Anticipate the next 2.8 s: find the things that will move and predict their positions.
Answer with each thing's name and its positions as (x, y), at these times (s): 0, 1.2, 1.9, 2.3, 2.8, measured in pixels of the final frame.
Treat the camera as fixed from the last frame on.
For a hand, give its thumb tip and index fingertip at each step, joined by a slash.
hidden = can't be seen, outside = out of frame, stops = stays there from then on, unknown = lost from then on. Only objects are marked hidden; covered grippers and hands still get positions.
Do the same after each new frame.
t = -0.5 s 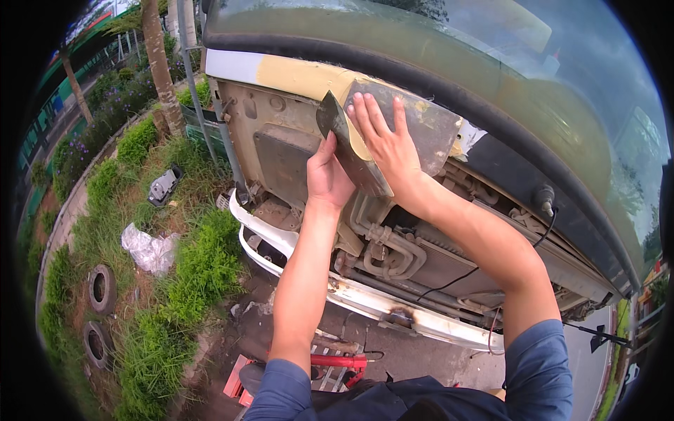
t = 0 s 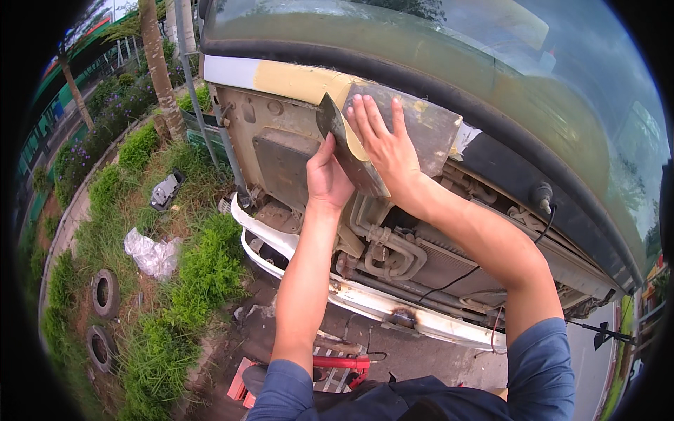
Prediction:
metal plate with yellow body filler: (350, 149) (361, 152) (355, 168) (344, 161) (332, 153)
wide grey metal filler spreader: (404, 127) hidden (409, 141) (392, 125) (382, 129)
left hand: (326, 134)/(343, 119) (337, 138)/(357, 121) (330, 149)/(346, 139) unknown

